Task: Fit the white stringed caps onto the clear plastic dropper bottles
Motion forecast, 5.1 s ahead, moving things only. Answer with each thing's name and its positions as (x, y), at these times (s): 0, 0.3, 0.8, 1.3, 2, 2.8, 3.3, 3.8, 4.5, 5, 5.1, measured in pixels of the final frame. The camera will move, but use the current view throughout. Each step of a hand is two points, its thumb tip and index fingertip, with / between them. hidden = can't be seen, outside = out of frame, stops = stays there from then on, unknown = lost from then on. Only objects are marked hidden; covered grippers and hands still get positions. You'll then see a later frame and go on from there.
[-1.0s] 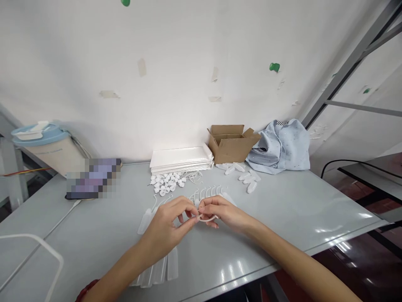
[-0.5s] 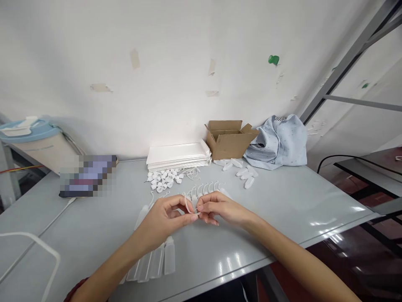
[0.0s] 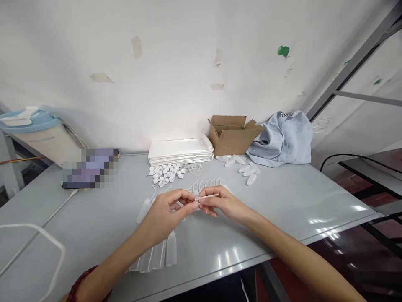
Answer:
white stringed cap: (197, 200) (197, 201) (198, 205) (194, 203) (186, 197) (189, 197) (186, 193) (190, 191) (190, 196) (194, 196) (195, 197)
clear dropper bottle: (251, 180) (251, 180) (251, 180) (251, 180) (254, 179) (199, 200) (197, 195) (197, 197) (195, 204) (198, 207) (198, 208)
left hand: (199, 203)/(198, 205) (200, 202)/(200, 203) (198, 206)/(203, 208) (198, 202)/(196, 218) (191, 197)/(187, 211) (191, 192)/(188, 196) (187, 188)/(186, 196) (189, 189)/(189, 193) (192, 196)/(196, 196) (193, 196)/(193, 204) (193, 196)/(191, 209)
right hand: (199, 200)/(203, 208) (199, 202)/(203, 210) (199, 203)/(203, 209) (198, 203)/(204, 212) (261, 182)/(250, 177) (201, 207)/(200, 200) (200, 202)/(199, 198) (197, 206)/(197, 203) (196, 217)/(187, 191) (197, 219)/(190, 192) (197, 220)/(189, 193)

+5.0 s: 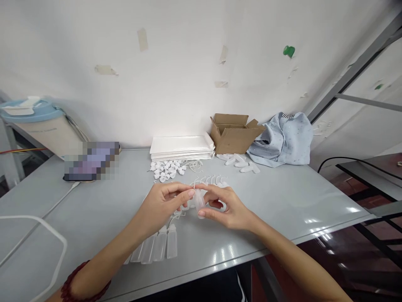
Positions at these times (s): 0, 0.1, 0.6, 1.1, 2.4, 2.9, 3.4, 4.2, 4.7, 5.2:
white stringed cap: (195, 192) (195, 192) (196, 191) (199, 185) (179, 223) (180, 224) stops
clear dropper bottle: (199, 202) (200, 203) (200, 202) (203, 199) (181, 242) stops
white stringed cap: hidden hidden hidden hidden hidden hidden hidden (190, 156) (182, 166) (196, 182)
clear dropper bottle: hidden hidden hidden hidden hidden hidden hidden (229, 164) (227, 166) (202, 187)
left hand: (195, 191)/(195, 199) (195, 190)/(192, 204) (192, 191)/(190, 203) (199, 204)/(203, 191) (178, 250)/(185, 234) (180, 252)/(187, 227) (190, 164)/(194, 169) (196, 156)/(194, 158) (187, 166)/(185, 167) (198, 180)/(196, 183)
right hand: (198, 213)/(191, 187) (198, 215)/(191, 188) (201, 207)/(191, 189) (205, 197)/(194, 190) (224, 178)/(216, 181) (236, 165)/(229, 167) (243, 163)/(237, 159) (239, 167)/(228, 161) (226, 169)/(224, 164) (203, 192)/(202, 180)

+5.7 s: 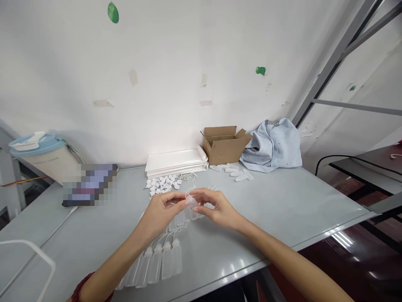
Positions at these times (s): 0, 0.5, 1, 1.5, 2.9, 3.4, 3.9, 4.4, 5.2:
white stringed cap: (188, 198) (193, 200) (191, 227) hidden (183, 241) stops
clear dropper bottle: (193, 206) (195, 211) (193, 246) (186, 257) stops
white stringed cap: hidden hidden hidden hidden hidden (177, 180) (176, 197) (182, 200) (182, 200)
clear dropper bottle: hidden hidden hidden hidden (215, 168) (213, 171) (192, 194) (192, 201) (190, 206)
left hand: (190, 199)/(191, 201) (193, 216)/(200, 204) (190, 253)/(196, 235) (183, 263)/(192, 249) (196, 175)/(194, 169) (179, 180)/(180, 182) (178, 197)/(176, 196) (180, 199)/(182, 196) (183, 201)/(186, 201)
right hand: (193, 208)/(187, 196) (195, 213)/(196, 200) (205, 216)/(202, 203) (211, 180)/(213, 182) (218, 174)/(213, 171) (217, 174)/(215, 176) (192, 199)/(192, 190) (191, 206)/(189, 197) (187, 213)/(183, 197)

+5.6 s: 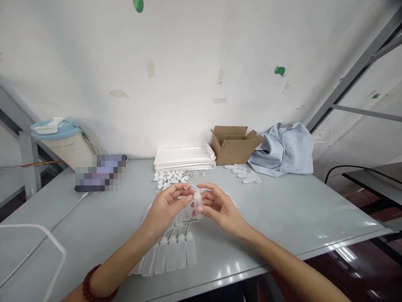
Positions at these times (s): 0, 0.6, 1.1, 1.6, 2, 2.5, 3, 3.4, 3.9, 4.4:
white stringed cap: (197, 195) (195, 198) (196, 197) (196, 199) (202, 194) (202, 212) (198, 230) stops
clear dropper bottle: (199, 208) (199, 206) (199, 205) (198, 208) (202, 208) (205, 231) (201, 247) stops
left hand: (193, 195)/(191, 189) (196, 199)/(198, 205) (196, 198)/(197, 200) (198, 198)/(200, 206) (201, 213)/(206, 198) (206, 240)/(210, 218) (201, 257)/(206, 237) (199, 256)/(205, 232) (191, 176)/(194, 178) (203, 173)/(202, 178)
right hand: (198, 208)/(196, 188) (195, 212)/(195, 198) (198, 209)/(195, 196) (197, 211)/(193, 196) (201, 204)/(202, 193) (223, 183)/(220, 203) (225, 174)/(224, 193) (231, 168)/(231, 185) (235, 168)/(232, 172) (234, 174)/(225, 166)

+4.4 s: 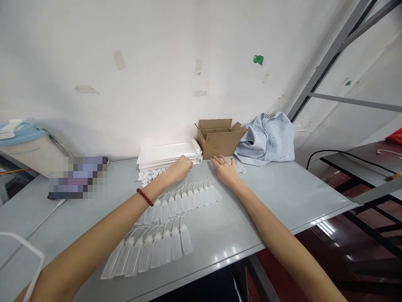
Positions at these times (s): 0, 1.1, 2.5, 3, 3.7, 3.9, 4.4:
white stringed cap: hidden (174, 155) (175, 191) (176, 190) (179, 188) stops
clear dropper bottle: hidden (216, 163) (183, 194) (181, 196) (182, 196) (182, 198) (181, 202)
left hand: (189, 168)/(189, 173) (175, 156)/(177, 156) (174, 188)/(176, 192) (173, 187)/(176, 190) (177, 192)/(177, 193) (175, 193)/(174, 187) (184, 210)/(182, 189)
right hand: (221, 167)/(212, 159) (225, 168)/(213, 161) (184, 197)/(175, 188) (185, 200)/(172, 193) (184, 198)/(178, 187) (185, 198)/(180, 186) (186, 199)/(176, 190)

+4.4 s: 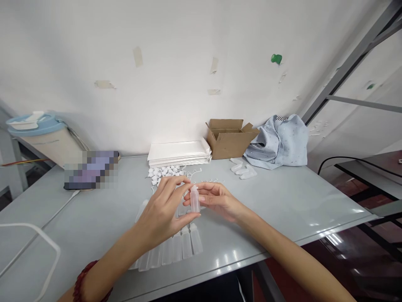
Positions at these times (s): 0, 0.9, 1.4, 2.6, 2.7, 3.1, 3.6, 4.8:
white stringed cap: (194, 188) (196, 192) (206, 218) hidden hidden (200, 223) stops
clear dropper bottle: (195, 201) (197, 206) (209, 236) (205, 240) stops
left hand: (196, 209)/(195, 188) (199, 214)/(200, 193) (214, 253)/(211, 229) (208, 254)/(205, 232) (210, 249)/(206, 228) (182, 187)/(183, 188) (187, 178)/(187, 182) (175, 186)/(172, 190)
right hand: (200, 199)/(189, 189) (200, 189)/(189, 196) (214, 209)/(218, 225) (217, 179)/(217, 191) (218, 177)/(218, 188) (233, 164)/(231, 168) (244, 166)/(237, 164) (236, 165)/(233, 169)

